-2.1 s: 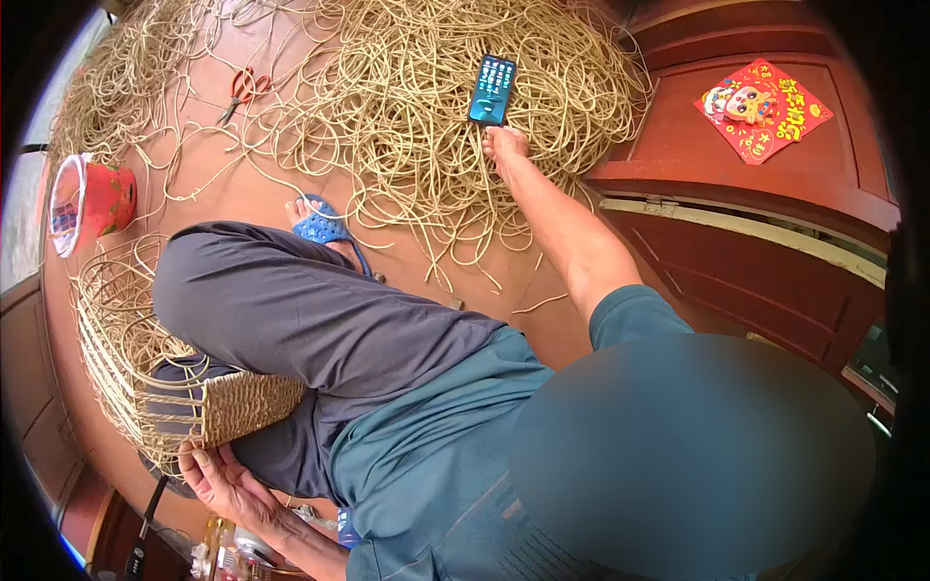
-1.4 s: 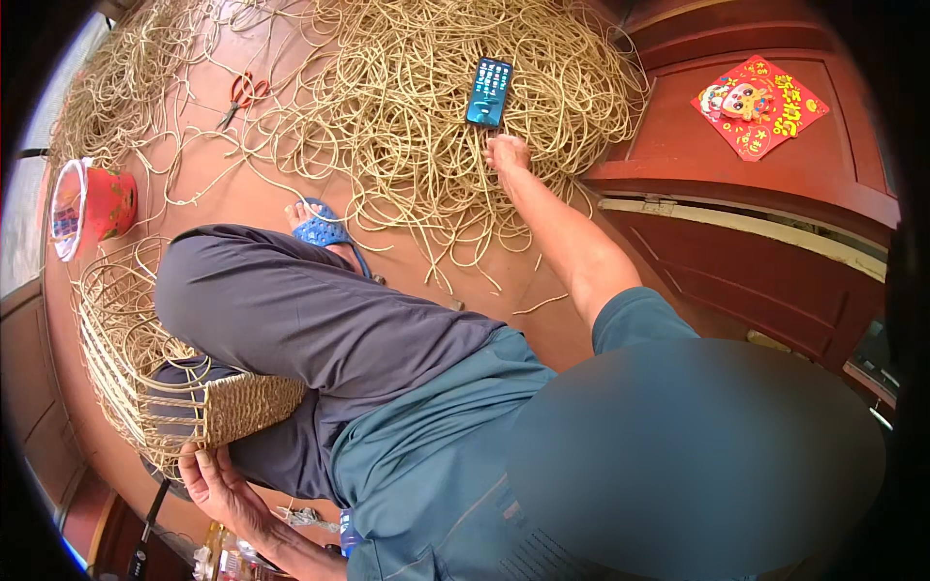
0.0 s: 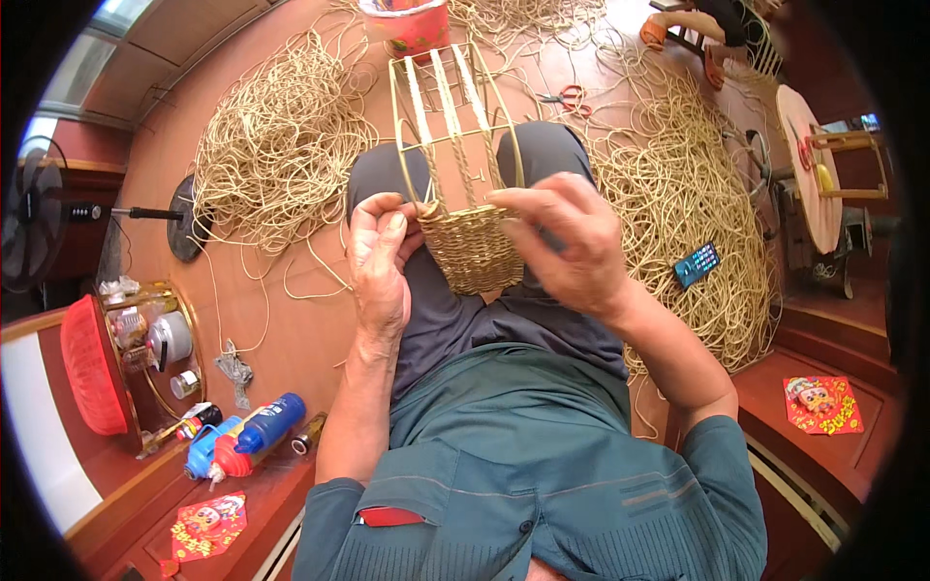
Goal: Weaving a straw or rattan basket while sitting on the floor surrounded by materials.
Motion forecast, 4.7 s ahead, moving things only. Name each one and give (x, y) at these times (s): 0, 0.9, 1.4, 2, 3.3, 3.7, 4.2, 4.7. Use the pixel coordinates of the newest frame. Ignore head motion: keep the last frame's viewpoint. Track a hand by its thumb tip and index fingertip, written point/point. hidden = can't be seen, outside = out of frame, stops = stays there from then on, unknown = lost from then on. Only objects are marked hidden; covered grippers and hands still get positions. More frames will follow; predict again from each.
partly woven straw basket: (462, 196) (464, 180) (469, 191) (469, 188) (463, 173) stops
straw weaving cord: (407, 212) (418, 207) (457, 154) (490, 140) (494, 156) (486, 167) (492, 176) (492, 172)
left hand: (394, 214)/(396, 197) (409, 222)/(406, 202) (434, 217)/(431, 206) (454, 190)/(450, 186) (491, 228)/(503, 184) (492, 237)/(502, 184) (485, 228)/(507, 188) (483, 219)/(505, 188)
right hand: (519, 220)/(505, 194) (457, 228)/(464, 212) (528, 192)/(545, 188) (547, 151)/(541, 117) (523, 176)/(530, 153) (515, 179)/(517, 161) (524, 184)/(519, 156) (521, 185)/(516, 149)

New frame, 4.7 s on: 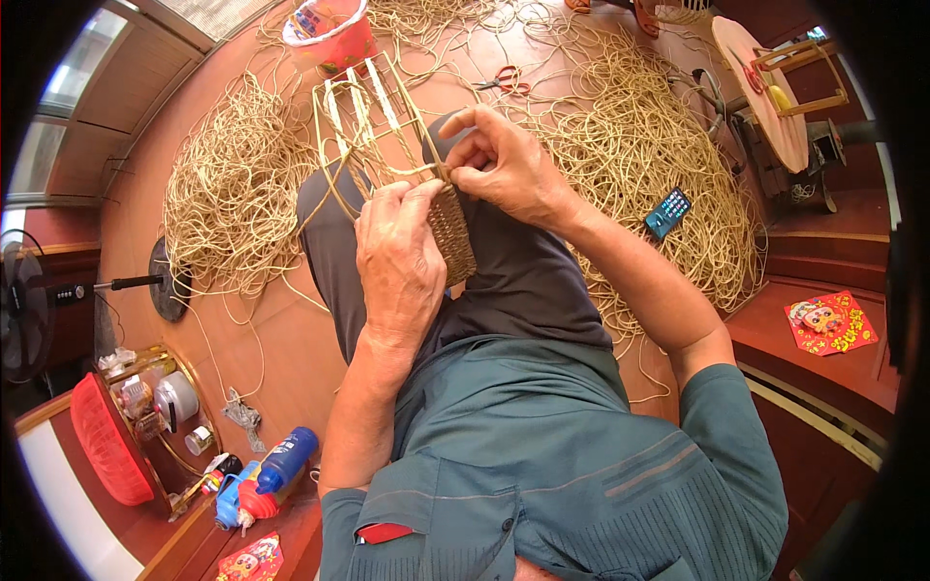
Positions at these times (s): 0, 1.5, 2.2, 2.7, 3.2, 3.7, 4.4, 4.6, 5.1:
straw weaving cord: (421, 170) (428, 175) (511, 159) (461, 169) (480, 154) (495, 148) (466, 123) (461, 118) (464, 127)
left hand: (423, 217)/(436, 182) (447, 207)/(452, 193) (436, 192)/(434, 182) (428, 181)/(422, 177) (430, 181)/(424, 177) (428, 176)/(423, 171) (437, 193)/(435, 180) stops
right hand: (454, 176)/(441, 142) (483, 179)/(467, 162) (749, 170)/(753, 160) (492, 169)/(481, 134) (543, 152)/(544, 105) (548, 133)/(542, 107) (469, 182)/(446, 155) (463, 182)/(427, 154) (459, 187)/(427, 174)

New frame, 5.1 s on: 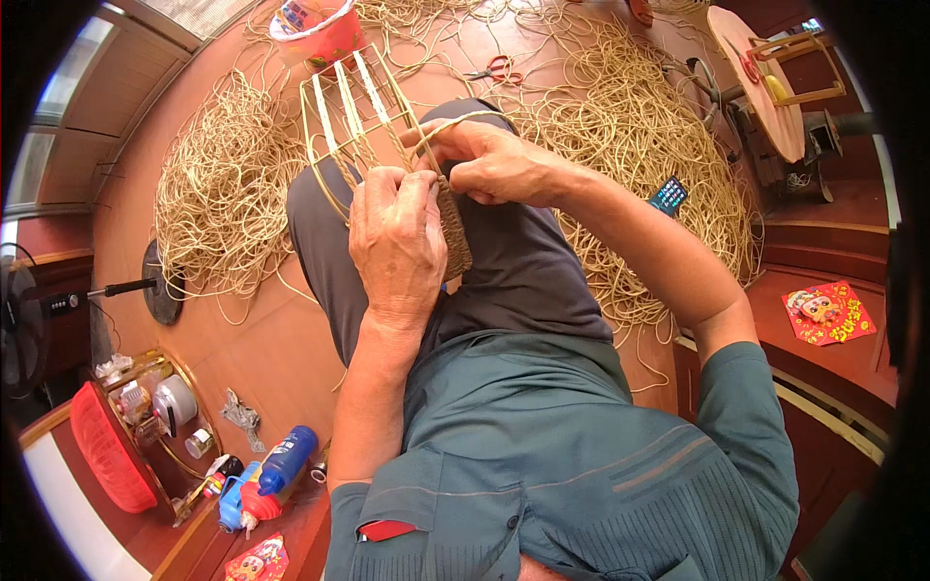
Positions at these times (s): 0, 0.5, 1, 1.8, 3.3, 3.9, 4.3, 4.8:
partly woven straw basket: (381, 160) (381, 160) (382, 157) (380, 158) (396, 173) (386, 178) (386, 177) (386, 185)
straw weaving cord: (458, 119) (465, 125) (455, 131) (450, 126) (483, 175) (489, 134) (501, 131) (467, 157)
left hand: (432, 192)/(428, 176) (428, 190)/(427, 177) (427, 188)/(425, 177) (425, 189)/(426, 175) (395, 182)/(390, 183) (382, 185)/(375, 194) (373, 186)/(369, 196) (368, 187)/(361, 200)
right hand: (454, 181)/(420, 168) (455, 180)/(430, 173) (451, 182)/(438, 176) (446, 176)/(442, 166) (567, 168)/(555, 143) (659, 131)/(653, 116) (782, 263)/(788, 267) (719, 198)/(721, 184)

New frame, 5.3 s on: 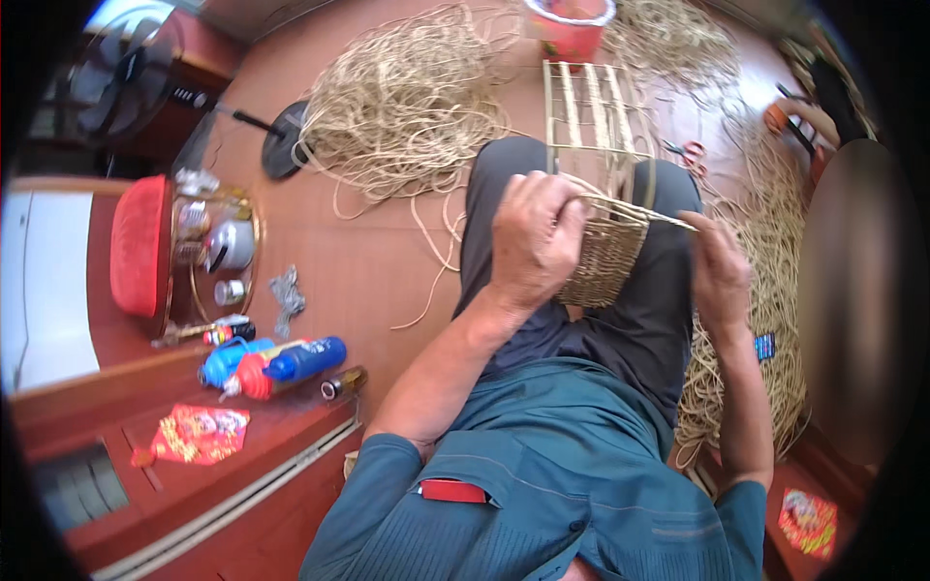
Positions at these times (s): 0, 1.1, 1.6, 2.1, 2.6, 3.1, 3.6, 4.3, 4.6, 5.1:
partly woven straw basket: (600, 196) (569, 204) (583, 168) (601, 119) (565, 91) (553, 86) (546, 95) (544, 104) (548, 119) (533, 113)
straw weaving cord: (639, 212) (544, 101) (521, 172) hidden hidden hidden hidden hidden hidden hidden
left hand: (580, 196)/(576, 200) (518, 118)/(508, 130) (413, 239)/(416, 243) (496, 314)/(500, 322) (472, 312)/(474, 319) (454, 317)/(457, 324) (449, 320)/(453, 325) (251, 155)/(255, 156) (231, 134)/(233, 140) (224, 105)/(208, 125)
right hand: (700, 231)/(692, 208) (626, 125)/(609, 115) (637, 98)/(621, 90) (666, 69)/(651, 53) (622, 43)/(606, 45) (602, 38)/(593, 46) (590, 52)/(592, 42) (591, 59)/(580, 68) (590, 72)/(593, 77) (567, 69)/(572, 74)

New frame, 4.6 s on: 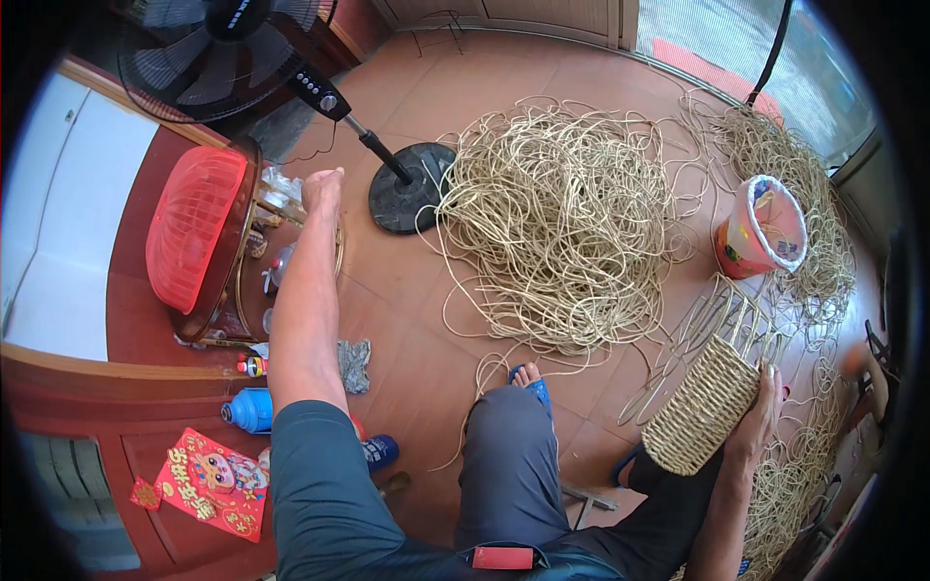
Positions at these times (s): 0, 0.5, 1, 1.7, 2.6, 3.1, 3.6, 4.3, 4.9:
partly woven straw basket: (708, 385) (698, 365) (698, 366) (701, 362) (716, 378) (667, 427) (652, 422) (653, 414) (658, 411)
black pedestal fan: (317, 90) (317, 90) (317, 89) (314, 90) (315, 134) (278, 168) (281, 158) (306, 150) (306, 150)
left hand: (342, 167)/(341, 174) (345, 123)/(315, 135) (344, 95)/(310, 109) (340, 96)/(299, 113) (351, 137)/(299, 160) (317, 167)/(265, 193) (325, 157)/(278, 186) (303, 176)/(321, 183) (313, 167)/(329, 171)
right hand: (771, 377)/(765, 362) (754, 350)/(750, 342) (750, 353)/(752, 342) (749, 355)/(756, 340) (773, 365)/(757, 360) (744, 429)/(729, 414) (734, 412)/(720, 400) (733, 403)/(717, 393) (737, 401)/(722, 389)

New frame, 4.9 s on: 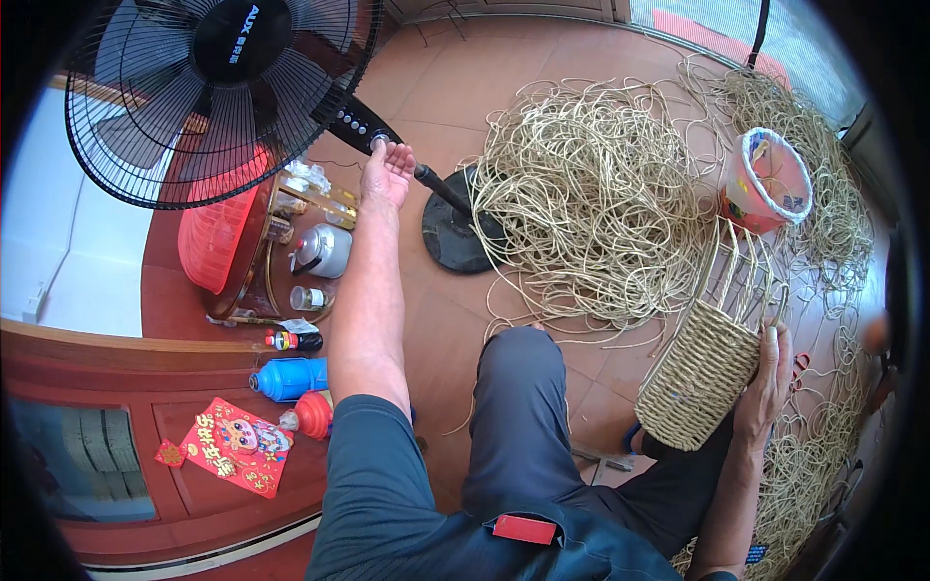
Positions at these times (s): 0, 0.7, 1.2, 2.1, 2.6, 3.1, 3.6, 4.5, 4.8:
partly woven straw basket: (708, 349) (711, 348) (711, 346) (710, 347) (716, 350) (727, 349) (706, 443) (702, 495) (698, 493)
left hand: (377, 138)/(392, 143) (390, 143)/(386, 155) (390, 142)/(384, 143) (389, 129)/(404, 143) (403, 136)/(404, 153) (500, 187)/(504, 205) (696, 400)/(686, 396) (734, 466)/(770, 429) (721, 475)/(750, 429)
right hand: (776, 333)/(761, 326) (776, 332)/(762, 324) (775, 330)/(761, 324) (774, 328)/(759, 323) (777, 331)/(764, 326) (781, 329)/(767, 326) (752, 428)/(742, 417) (721, 473)/(713, 465) (711, 489)/(709, 470)

